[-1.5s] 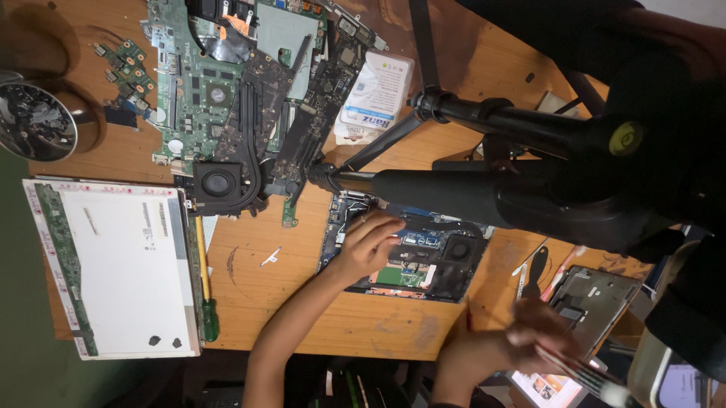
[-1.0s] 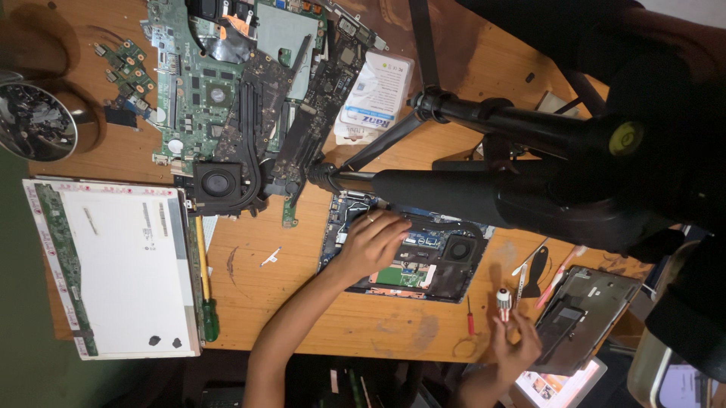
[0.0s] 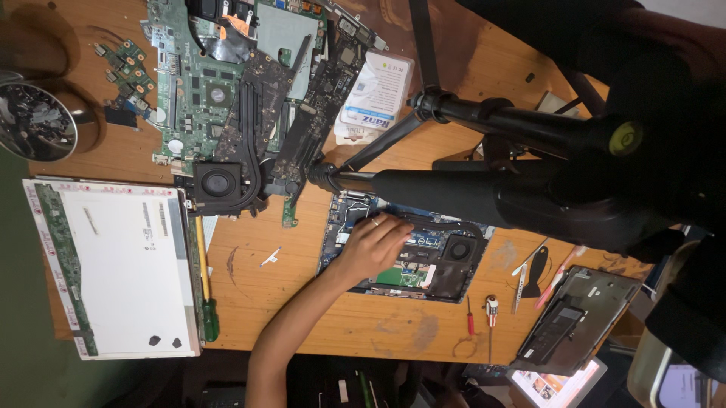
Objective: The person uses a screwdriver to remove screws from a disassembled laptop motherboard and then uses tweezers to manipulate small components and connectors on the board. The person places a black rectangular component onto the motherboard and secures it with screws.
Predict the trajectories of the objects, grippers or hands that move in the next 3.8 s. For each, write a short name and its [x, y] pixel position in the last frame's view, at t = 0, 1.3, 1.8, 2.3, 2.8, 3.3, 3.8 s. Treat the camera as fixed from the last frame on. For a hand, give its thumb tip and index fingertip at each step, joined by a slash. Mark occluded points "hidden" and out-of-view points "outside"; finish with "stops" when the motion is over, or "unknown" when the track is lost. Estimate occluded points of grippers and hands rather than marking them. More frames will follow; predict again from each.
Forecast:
small red screwdriver: [470, 318] [470, 318] [486, 310] stops
left hand: [407, 235]/[408, 228] [408, 237]/[411, 229] [399, 231]/[400, 225] [352, 284]/[330, 252] [340, 306]/[320, 282] stops
right hand: [501, 356]/[513, 354] [452, 337]/[457, 332] [451, 321]/[464, 312] [440, 307]/[476, 287] [429, 325]/[465, 303] [401, 317]/[396, 300] [399, 316]/[397, 302]

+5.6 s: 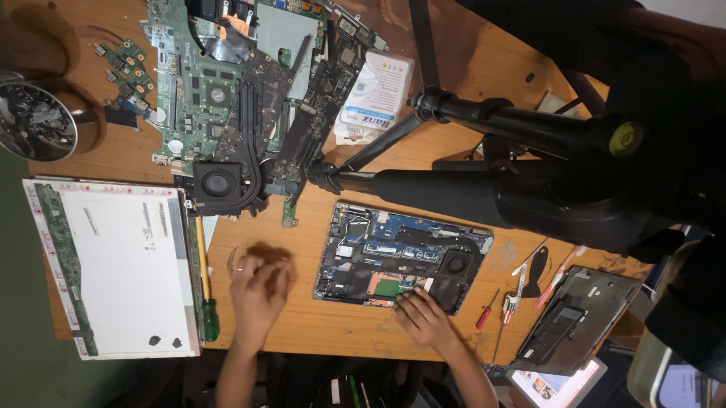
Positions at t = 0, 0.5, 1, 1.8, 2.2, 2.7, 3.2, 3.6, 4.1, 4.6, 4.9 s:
small white ribbon cable: [294, 264] [331, 274] [343, 285] [345, 292] [344, 295] [346, 296] stops
left hand: [289, 267]/[286, 264] [330, 281]/[331, 277] [341, 291]/[341, 287] [321, 281]/[322, 273] [324, 283]/[328, 273] [320, 290]/[326, 276] [323, 286]/[327, 275] [346, 303]/[346, 291] [339, 296]/[339, 293] [338, 296]/[344, 284] [337, 299]/[343, 289]
right hand: [398, 312]/[398, 306] [393, 315]/[397, 306] [350, 293]/[353, 288] [347, 295]/[351, 290] [347, 297]/[352, 296] [350, 295]/[352, 293] [352, 297]/[355, 295] [352, 299]/[356, 294] [351, 301]/[354, 297] stops

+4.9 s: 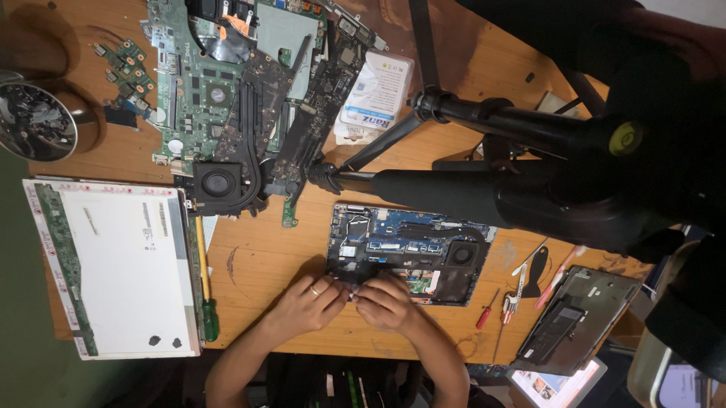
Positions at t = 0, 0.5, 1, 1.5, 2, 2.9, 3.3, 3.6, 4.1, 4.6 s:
small white ribbon cable: [351, 295] [346, 297] [345, 299] [335, 294] [333, 286] stops
left hand: [337, 299]/[343, 288] [338, 295]/[342, 287] [340, 300]/[341, 295] [321, 274]/[322, 271] [314, 271]/[315, 264] [323, 280]/[320, 274] [325, 286]/[321, 278] [328, 285]/[325, 276] [324, 283]/[321, 275] [327, 274]/[323, 269]
right hand: [355, 298]/[358, 300] [353, 319]/[348, 306] [351, 319]/[350, 306] [342, 321]/[345, 305] [344, 311]/[347, 298] [344, 310]/[349, 300] [335, 292]/[340, 288] stops

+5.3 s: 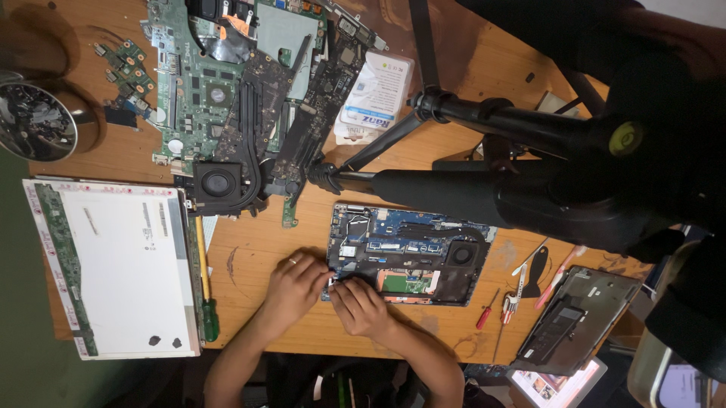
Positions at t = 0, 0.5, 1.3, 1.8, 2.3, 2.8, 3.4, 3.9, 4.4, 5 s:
left hand: [331, 274]/[324, 272] [330, 295]/[320, 287] [327, 301]/[325, 289] [323, 294]/[325, 287] [323, 294]/[325, 287] [324, 293]/[330, 287] [327, 295]/[325, 289] [318, 310]/[319, 302] [322, 310]/[325, 297] [305, 299]/[306, 294]

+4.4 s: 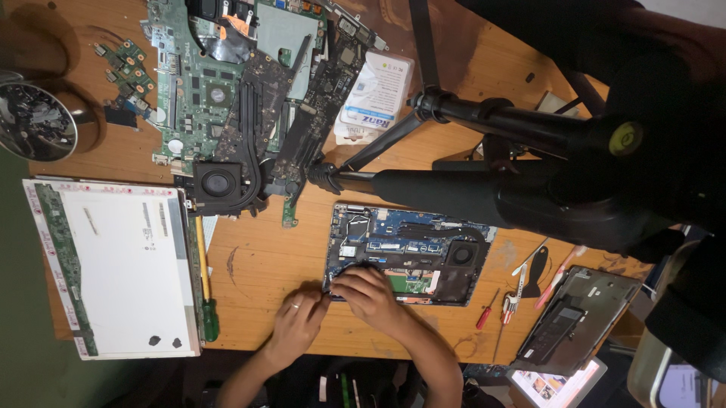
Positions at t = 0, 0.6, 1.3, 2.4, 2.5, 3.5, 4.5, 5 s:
left hand: [322, 310]/[325, 297] [305, 299]/[305, 294] [323, 297]/[320, 291] [326, 297]/[324, 285] stops
right hand: [340, 291]/[334, 288] [334, 297]/[332, 292] [333, 297]/[331, 290] [337, 295]/[334, 288] [338, 294]/[334, 287] [340, 292]/[337, 285] [331, 299]/[333, 289] [328, 300]/[333, 289]

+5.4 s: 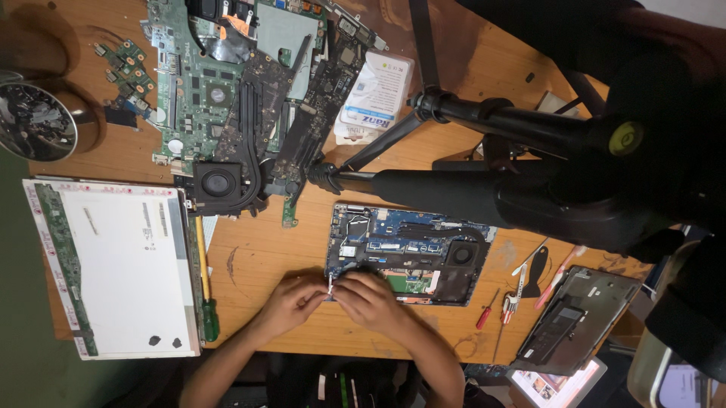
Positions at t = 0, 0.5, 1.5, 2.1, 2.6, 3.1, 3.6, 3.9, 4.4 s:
left hand: [331, 296]/[330, 289] [328, 298]/[327, 288] [322, 299]/[322, 283] [322, 299]/[321, 279] [323, 298]/[314, 273] [325, 295]/[307, 278] stops

